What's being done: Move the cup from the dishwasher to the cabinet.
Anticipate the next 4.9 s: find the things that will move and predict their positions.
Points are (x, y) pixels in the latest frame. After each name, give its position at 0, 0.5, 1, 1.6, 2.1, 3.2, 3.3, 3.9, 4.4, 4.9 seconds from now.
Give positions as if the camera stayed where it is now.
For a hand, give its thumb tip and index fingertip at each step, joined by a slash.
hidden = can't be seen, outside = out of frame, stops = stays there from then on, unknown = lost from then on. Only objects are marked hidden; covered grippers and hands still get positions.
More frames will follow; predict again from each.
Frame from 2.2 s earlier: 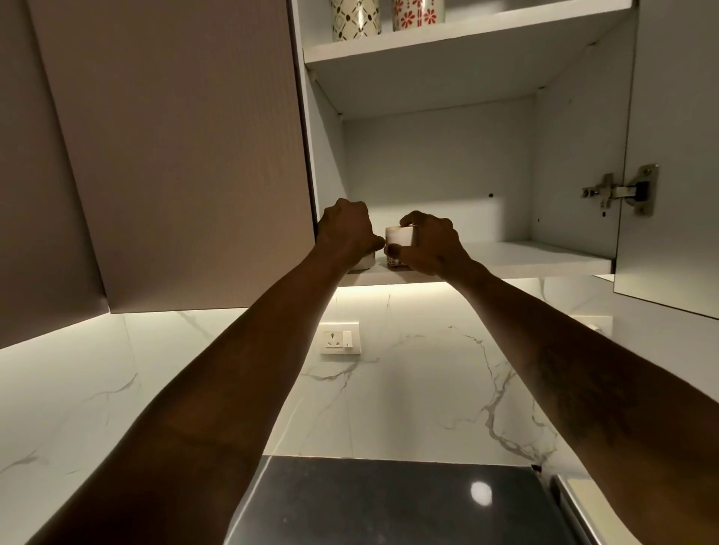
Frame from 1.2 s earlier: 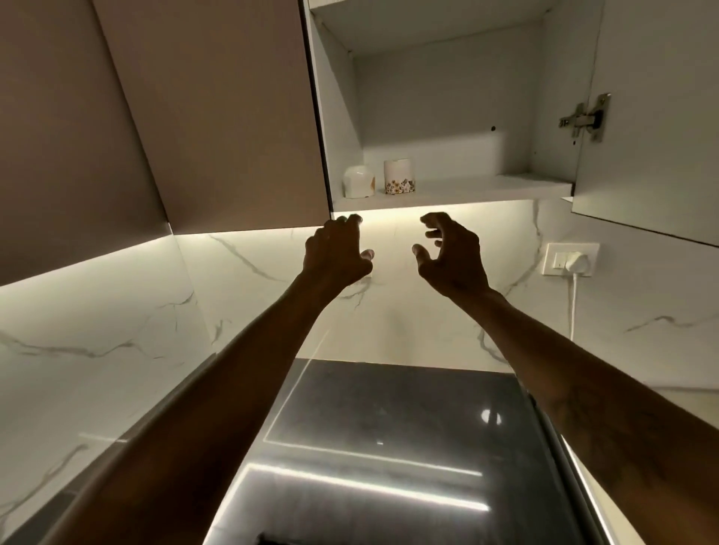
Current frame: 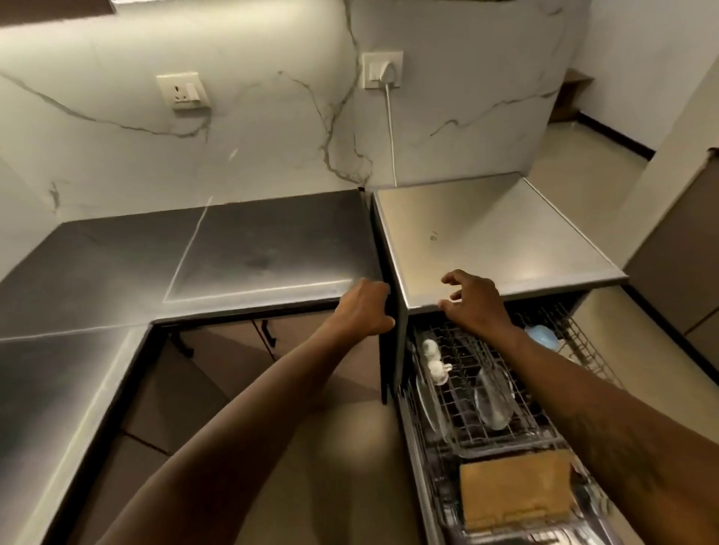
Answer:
white cup with faint pattern: (430, 349) (430, 349) (437, 352) (444, 355) (449, 350) (319, 305) (289, 292) (205, 166) (187, 41) outside
white cup with blue flowers: (438, 372) (438, 372) (438, 377) (448, 386) (451, 388) (365, 296) (341, 279) (244, 153) (230, 23) outside
left hand: (391, 323)/(383, 306) (459, 358)/(455, 351) (450, 353)/(442, 347) (446, 355)/(443, 340) (449, 358)/(446, 347) (317, 321)/(314, 296) (287, 308)/(284, 280) (207, 180)/(194, 139) (191, 61)/(172, 13) outside
right hand: (439, 305)/(442, 284) (464, 357)/(466, 350) (439, 385)/(436, 367) (451, 397)/(440, 372) (453, 394)/(450, 374) (370, 313)/(366, 287) (344, 298)/(341, 269) (239, 168)/(249, 138) (228, 48)/outside outside

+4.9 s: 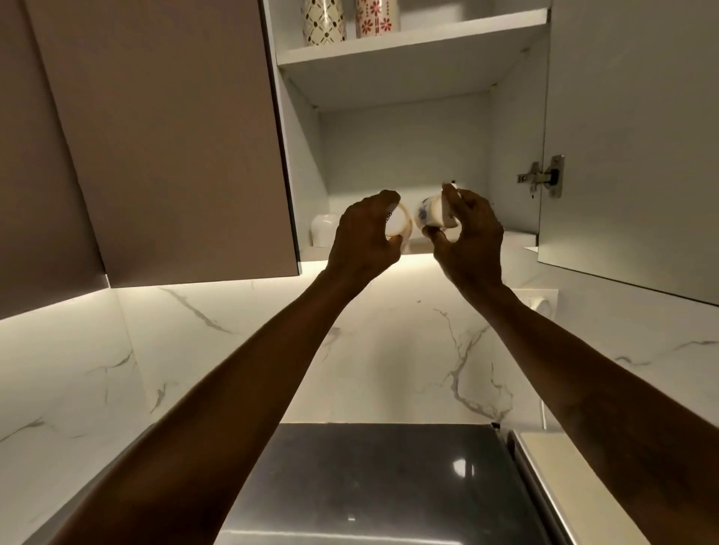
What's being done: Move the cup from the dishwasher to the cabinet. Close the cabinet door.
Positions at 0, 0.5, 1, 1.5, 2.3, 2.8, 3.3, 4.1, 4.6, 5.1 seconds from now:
white cup with faint pattern: (397, 225) (406, 208) (410, 224) stops
white cup with blue flowers: (436, 215) (447, 201) (444, 221) (448, 219) (448, 219) (448, 219) (448, 219) (448, 219) (448, 219) hidden
brown cabinet door with paper drawing: (635, 140) (635, 140) (635, 140) (635, 140) (635, 140) (635, 140) (635, 140) outside outside (527, 54)
left hand: (399, 238)/(393, 209) (414, 213)/(399, 197) (424, 216)/(411, 202) (414, 227)/(401, 198) (407, 283)/(390, 257) (509, 356)/(462, 302) outside unknown
right hand: (431, 231)/(449, 188) (439, 212)/(452, 180) (434, 223)/(450, 193) (437, 216)/(460, 193) (472, 260)/(488, 227) (569, 324)/(591, 272) outside unknown

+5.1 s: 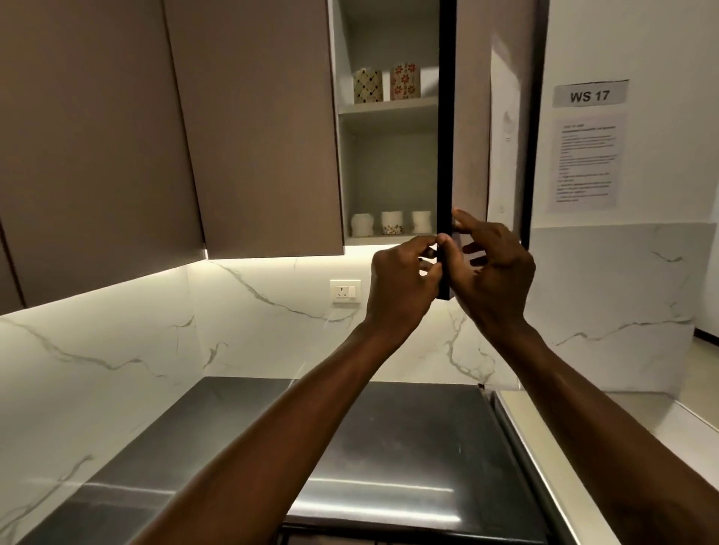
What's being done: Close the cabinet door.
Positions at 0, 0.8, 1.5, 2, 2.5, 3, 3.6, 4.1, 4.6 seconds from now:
brown cabinet door with paper drawing: (489, 135) (448, 159) (424, 163) (414, 166) (378, 169) stops
plain brown cabinet door: (258, 126) (258, 126) (258, 126) (258, 126) (258, 126) (258, 126) (257, 168) (243, 170) (223, 164)
left hand: (441, 258)/(436, 233) (341, 248)/(335, 228) (337, 238)/(336, 213) (339, 238)/(338, 213) (272, 235)/(258, 219) (215, 243)/(201, 248) (200, 246)/(202, 252) (172, 260)/(183, 265) (177, 276)/(198, 273)
right hand: (448, 233)/(463, 208) (340, 233)/(356, 214) (338, 228)/(347, 210) (338, 224)/(347, 210) (282, 230)/(284, 215) (242, 262)/(238, 232) (232, 253)/(236, 232) (202, 258)/(217, 232) (182, 260)/(220, 226)

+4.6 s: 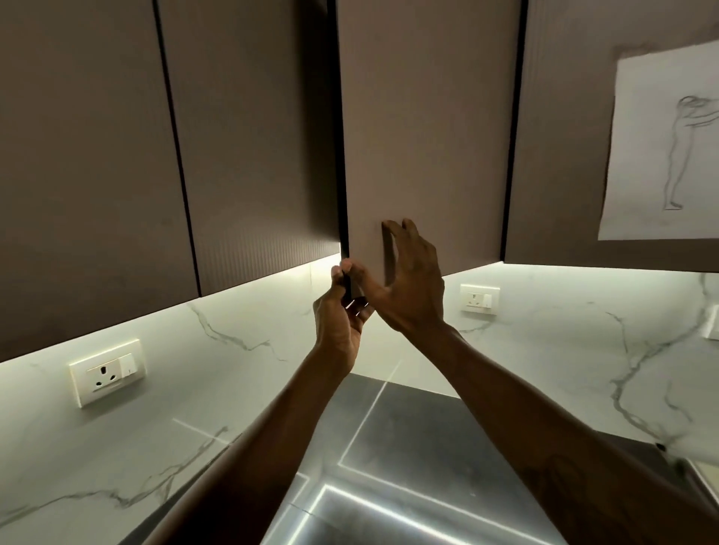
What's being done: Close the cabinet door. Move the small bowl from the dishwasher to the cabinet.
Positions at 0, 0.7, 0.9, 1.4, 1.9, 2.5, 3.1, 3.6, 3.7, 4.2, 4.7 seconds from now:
plain brown cabinet door: (425, 140) (555, 112) (619, 89) (676, 91) (647, 240) hidden hidden hidden hidden hidden hidden
left hand: (338, 276)/(358, 273) (523, 293)/(510, 253) (600, 299)/(568, 252) (644, 308)/(609, 259) (685, 497)/(615, 424) outside unknown
right hand: (355, 260)/(390, 221) (536, 253)/(553, 222) (614, 254)/(611, 223) (683, 272)/(658, 243) (697, 463)/(696, 408) outside unknown

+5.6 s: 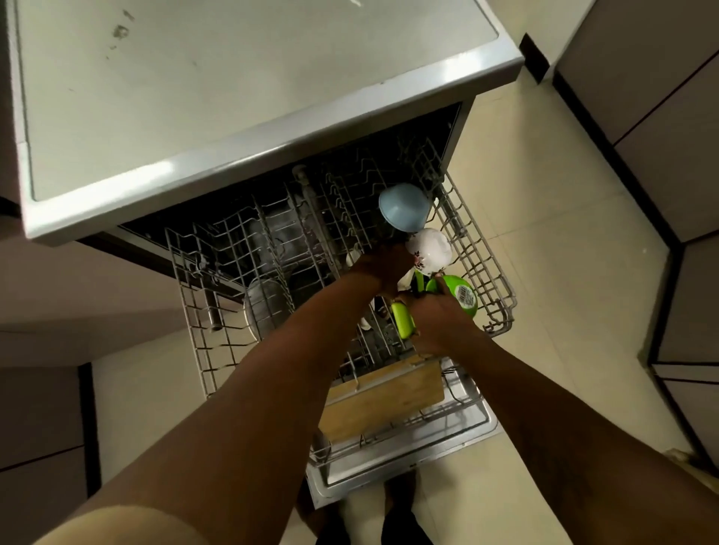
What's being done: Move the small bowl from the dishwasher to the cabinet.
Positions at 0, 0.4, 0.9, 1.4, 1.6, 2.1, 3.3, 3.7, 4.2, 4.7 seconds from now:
small cream square bowl: (406, 278) (400, 275) (400, 276) (401, 275) (404, 266) (328, 305) hidden hidden hidden hidden
small lime green square bowl: (403, 319) (404, 318) (404, 317) (402, 317) (402, 314) (367, 318) hidden hidden hidden hidden
left hand: (404, 294)/(405, 257) (390, 292)/(400, 257) (391, 284)/(401, 254) (395, 295)/(399, 256) (401, 287)/(397, 252) (327, 336)/(316, 294) unknown
right hand: (414, 338)/(401, 299) (413, 339)/(400, 296) (409, 338)/(402, 296) (408, 339)/(402, 297) (406, 334)/(403, 295) (364, 351)/(365, 292) unknown

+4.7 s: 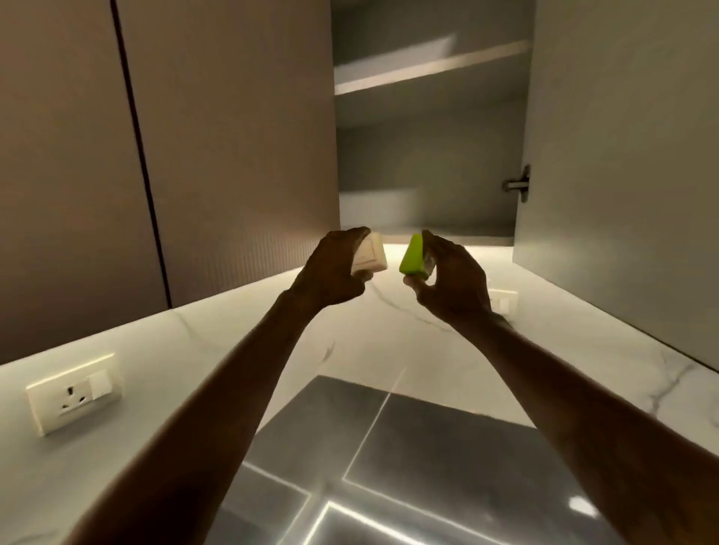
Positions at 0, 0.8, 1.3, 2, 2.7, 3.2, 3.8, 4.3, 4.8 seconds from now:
small cream square bowl: (370, 254) (383, 217) (401, 228) (400, 227) stops
small lime green square bowl: (416, 256) (413, 214) (423, 225) (426, 226) stops
left hand: (366, 278)/(362, 232) (380, 227)/(387, 203) (397, 232)/(407, 219) (395, 233)/(406, 218) (395, 232)/(401, 219) (390, 227)/(391, 209) (388, 304)/(377, 265) (459, 521)/(439, 428) outside
right hand: (408, 281)/(429, 233) (410, 227)/(416, 206) (414, 232)/(422, 212) (419, 230)/(428, 216) (421, 229)/(432, 216) (430, 232)/(444, 207) (442, 307)/(451, 259) (503, 539)/(501, 443) outside

